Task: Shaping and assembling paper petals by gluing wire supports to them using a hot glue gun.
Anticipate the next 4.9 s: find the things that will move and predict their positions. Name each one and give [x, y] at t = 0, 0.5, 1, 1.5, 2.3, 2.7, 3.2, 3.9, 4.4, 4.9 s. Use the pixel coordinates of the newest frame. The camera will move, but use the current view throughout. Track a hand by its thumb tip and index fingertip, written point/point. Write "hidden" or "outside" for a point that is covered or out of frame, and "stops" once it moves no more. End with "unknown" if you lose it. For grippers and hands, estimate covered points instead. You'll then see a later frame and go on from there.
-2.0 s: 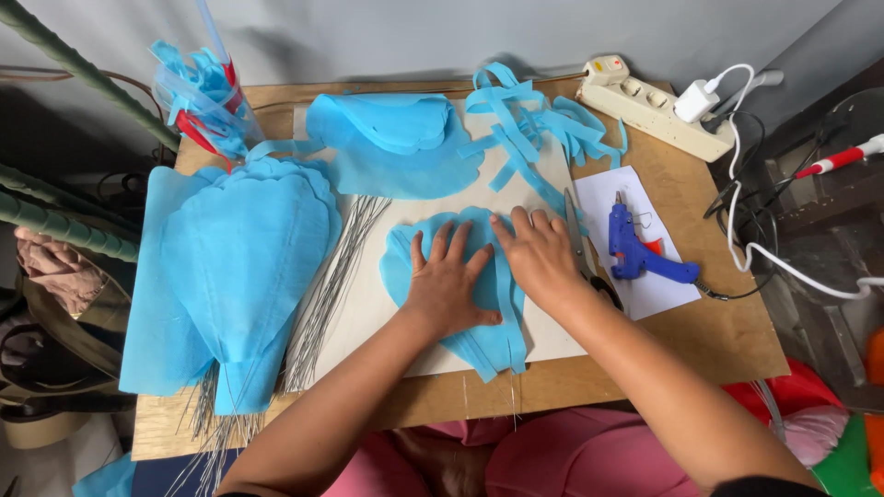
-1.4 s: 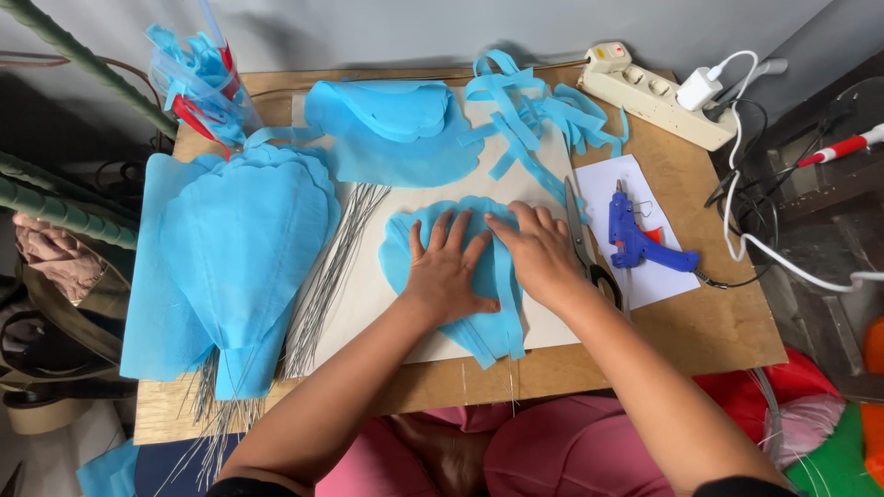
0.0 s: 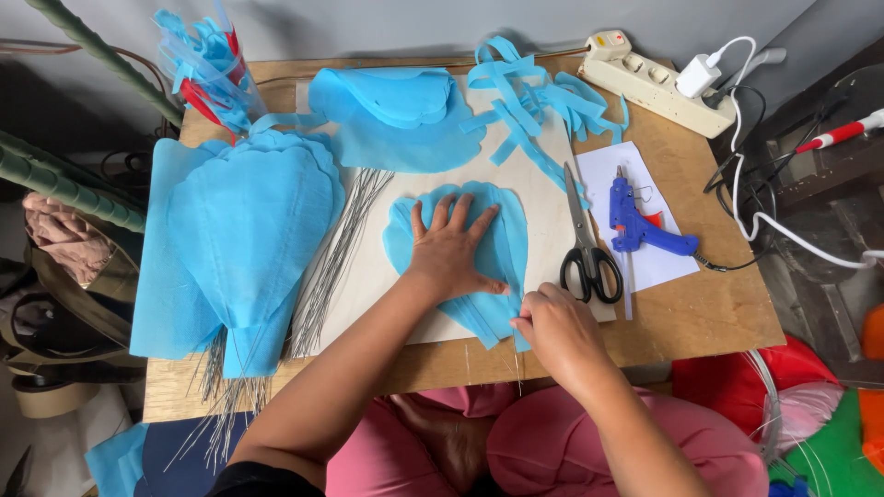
blue hot glue gun: [631, 224] [631, 224] [631, 224] [631, 224] [628, 216] [658, 217] [558, 212] [549, 205] stops
narrow blue paper strip: [508, 273] [511, 168] [459, 170] [486, 161] [448, 169] stops
right hand: [520, 320]/[531, 323] [521, 139]/[524, 132] [512, 210]/[493, 175] [493, 193]/[501, 188] [649, 245]/[645, 209] [660, 252]/[655, 208] [551, 232]/[565, 228] stops

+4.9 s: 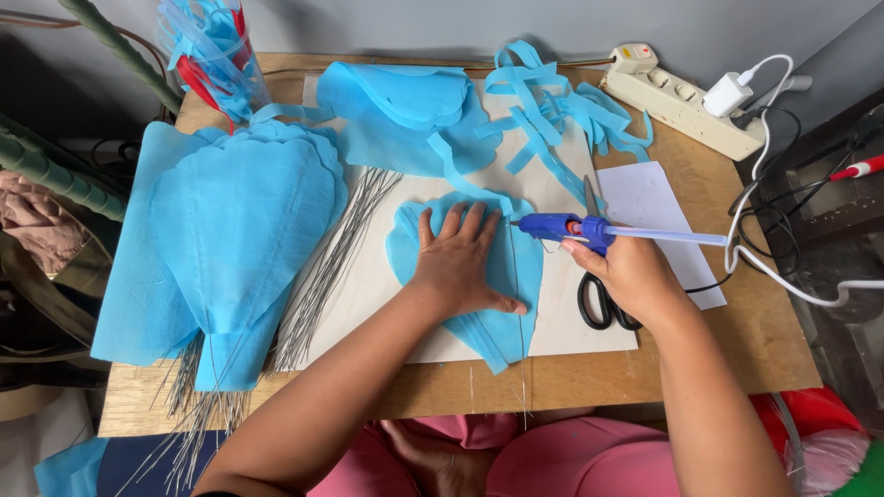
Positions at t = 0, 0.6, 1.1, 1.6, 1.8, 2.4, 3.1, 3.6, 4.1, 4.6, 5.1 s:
blue hot glue gun: [572, 229] [572, 236] [571, 243] [566, 248] [576, 248] [575, 252] [674, 241] [662, 253] stops
narrow blue paper strip: [461, 181] [461, 181] [461, 181] [461, 181] [461, 181] [461, 181] [461, 181] [461, 181] [513, 201] [517, 257] [521, 290]
right hand: [570, 253]/[583, 248] [571, 260]/[586, 258] [567, 266]/[588, 263] [567, 268]/[583, 268] [574, 268]/[594, 273] [577, 272]/[593, 272] [678, 271]/[691, 246] [583, 228]/[580, 204] [508, 225]/[515, 219] [529, 285]/[528, 275] [549, 295]/[544, 306]

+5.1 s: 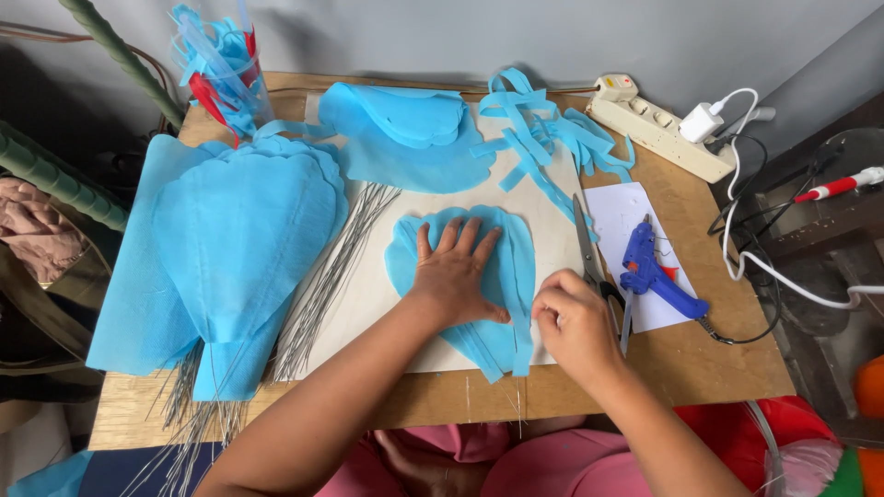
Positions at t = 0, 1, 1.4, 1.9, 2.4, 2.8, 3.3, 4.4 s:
right hand: [542, 305]/[537, 316] [508, 262]/[502, 238] [518, 255]/[506, 234] [521, 279]/[505, 243] [528, 296]/[507, 254] [536, 315]/[511, 268] [534, 278]/[509, 246] [546, 311]/[511, 265]

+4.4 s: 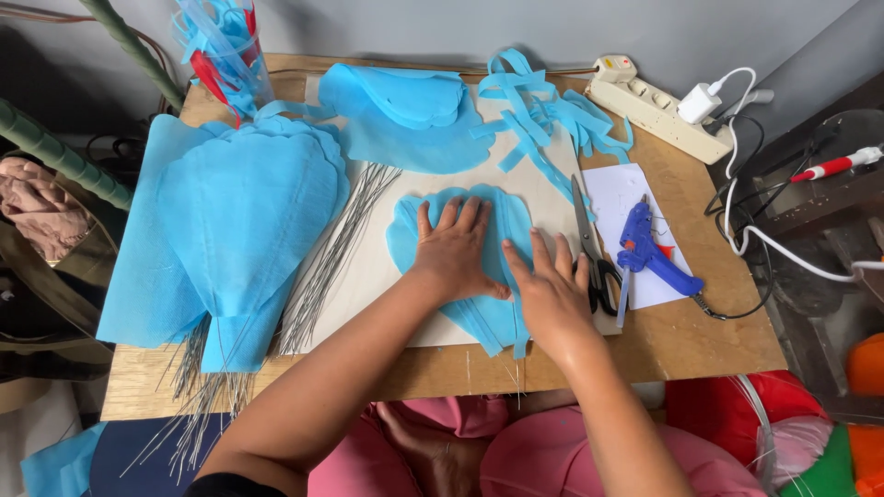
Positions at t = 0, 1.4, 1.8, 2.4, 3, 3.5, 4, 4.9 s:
left hand: [517, 294]/[482, 207] [514, 294]/[502, 231] [513, 292]/[502, 246] [516, 294]/[505, 224] [510, 299]/[501, 215] [505, 296]/[509, 220] [506, 304]/[506, 227] [505, 305]/[502, 234]
right hand: [543, 288]/[508, 243] [554, 289]/[559, 256] [544, 288]/[524, 276] [546, 294]/[614, 276] [573, 282]/[588, 247] [522, 343]/[550, 306] [532, 344]/[556, 313] [538, 341]/[572, 288]

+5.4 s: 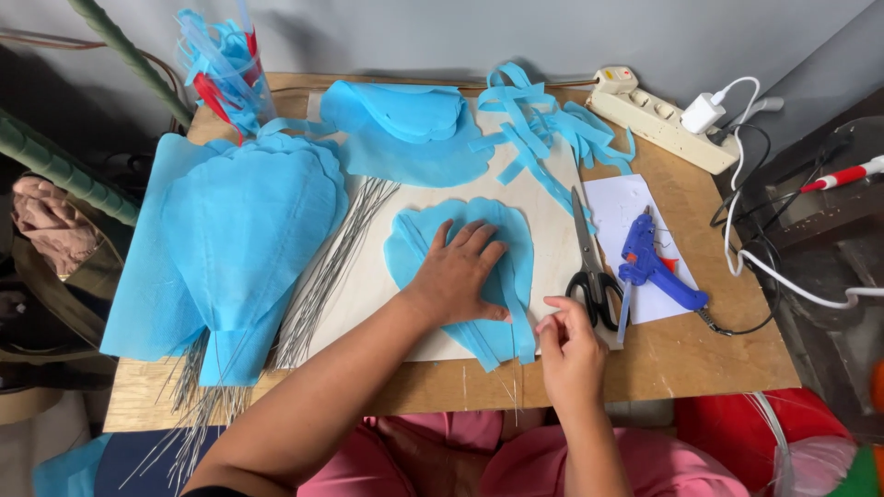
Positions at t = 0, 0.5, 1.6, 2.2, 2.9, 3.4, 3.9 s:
narrow blue paper strip: [514, 294] [516, 292] [517, 229] stops
left hand: [504, 319]/[501, 244] [501, 316]/[502, 244] [511, 317]/[508, 222] [511, 316]/[520, 240] [514, 316]/[516, 223] stops
right hand: [547, 325]/[546, 301] [515, 333]/[542, 304] [528, 231]/[534, 198] [548, 235]/[558, 196] [548, 235]/[548, 220] [543, 234]/[543, 218] [538, 234]/[537, 219]

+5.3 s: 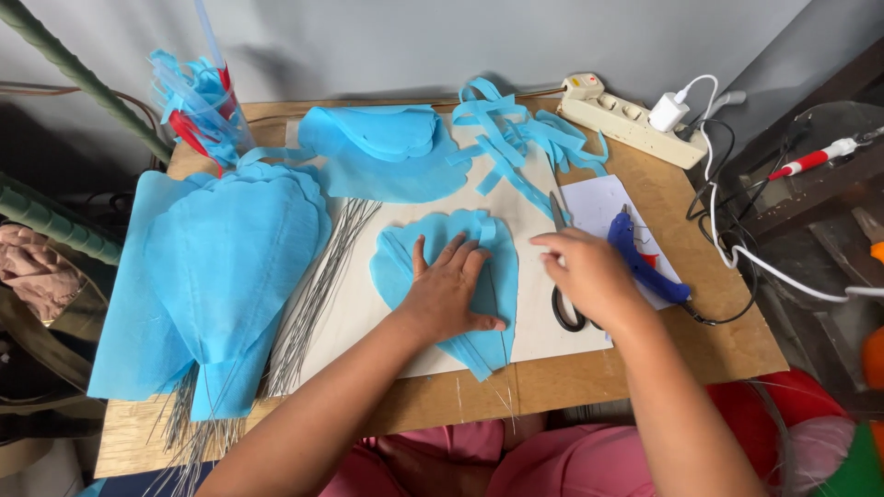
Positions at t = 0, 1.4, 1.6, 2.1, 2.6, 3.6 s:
blue hot glue gun: [631, 253] [625, 254] [634, 252] [567, 283] [567, 280] [563, 277]
left hand: [500, 326]/[486, 260] [503, 332]/[483, 253] [507, 333]/[486, 254] [504, 330]/[484, 255] [506, 330]/[483, 253] [497, 350]/[485, 247]
right hand: [547, 261]/[532, 249] [638, 292]/[645, 252] [642, 288]/[655, 252] [575, 308]/[574, 304] [571, 304]/[573, 304] [567, 303]/[570, 308]

